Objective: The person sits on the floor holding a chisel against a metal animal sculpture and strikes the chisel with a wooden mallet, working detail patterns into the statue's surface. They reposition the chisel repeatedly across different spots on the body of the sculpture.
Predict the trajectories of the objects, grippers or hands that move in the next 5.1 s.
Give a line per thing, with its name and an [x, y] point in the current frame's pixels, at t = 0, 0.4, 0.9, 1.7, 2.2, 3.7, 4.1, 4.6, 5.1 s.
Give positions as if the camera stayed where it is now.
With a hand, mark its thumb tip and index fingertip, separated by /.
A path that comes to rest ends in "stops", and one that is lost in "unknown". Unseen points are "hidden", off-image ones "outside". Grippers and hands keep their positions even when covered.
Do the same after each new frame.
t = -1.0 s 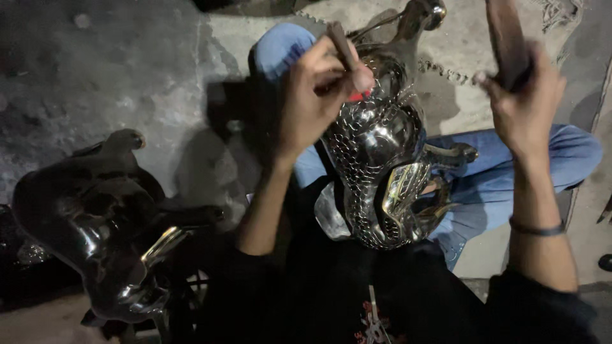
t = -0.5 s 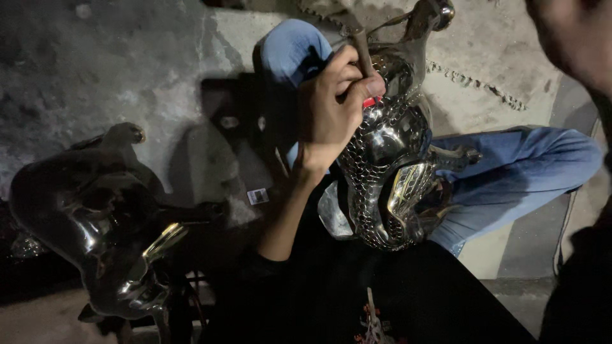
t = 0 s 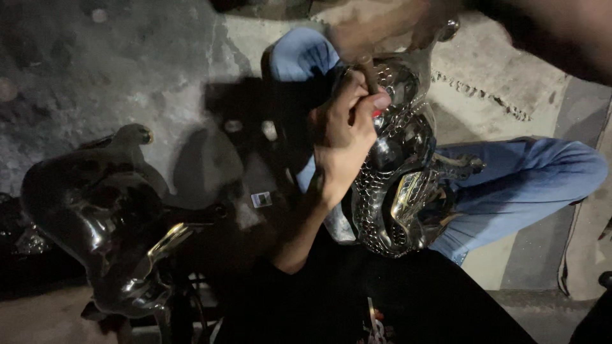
metal chisel: [371, 80] [374, 96] [388, 102] [388, 90] [405, 91] [453, 102] [458, 112] [391, 54] [408, 80]
flat wooden mallet: [402, 21] [409, 40] [442, 28] [507, 5] [493, 36] [512, 97] [509, 109] [564, 149] [562, 99]
left hand: [376, 92]/[373, 90] [384, 100]/[379, 94] [396, 103]/[394, 99] [397, 101]/[386, 100] [400, 99]/[403, 95] [428, 112]/[463, 85] [437, 115]/[471, 90] [404, 79]/[402, 51] [397, 89]/[406, 71]
right hand: [473, 45]/[476, 14] [478, 23]/[469, 7] unknown

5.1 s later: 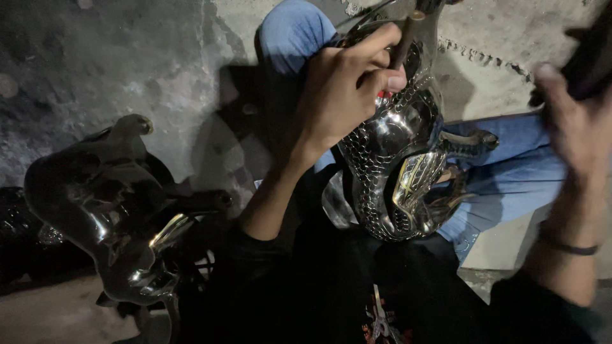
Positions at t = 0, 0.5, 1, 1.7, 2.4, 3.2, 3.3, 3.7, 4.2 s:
metal chisel: [403, 50] [403, 57] [386, 76] [363, 84] [337, 94] [391, 87] [393, 87] [409, 73] [432, 79]
flat wooden mallet: [585, 62] [545, 27] [451, 23] [429, 69] outside [610, 31] [517, 37] [598, 35] [524, 65]
left hand: [390, 61]/[400, 39] [394, 69]/[398, 53] [377, 79]/[387, 69] [371, 114]/[377, 104] [361, 100]/[360, 86] [386, 95]/[395, 80] [386, 96]/[395, 83] [386, 87]/[403, 81] [420, 89]/[433, 70]
right hand: [540, 79]/[584, 42] [492, 54]/[482, 10] [496, 53]/[467, 26] [513, 88]/[479, 33] [584, 96]/[599, 66] [564, 64]/[551, 40] [539, 79]/[533, 34] [544, 79]/[531, 31] [553, 95]/[567, 62]

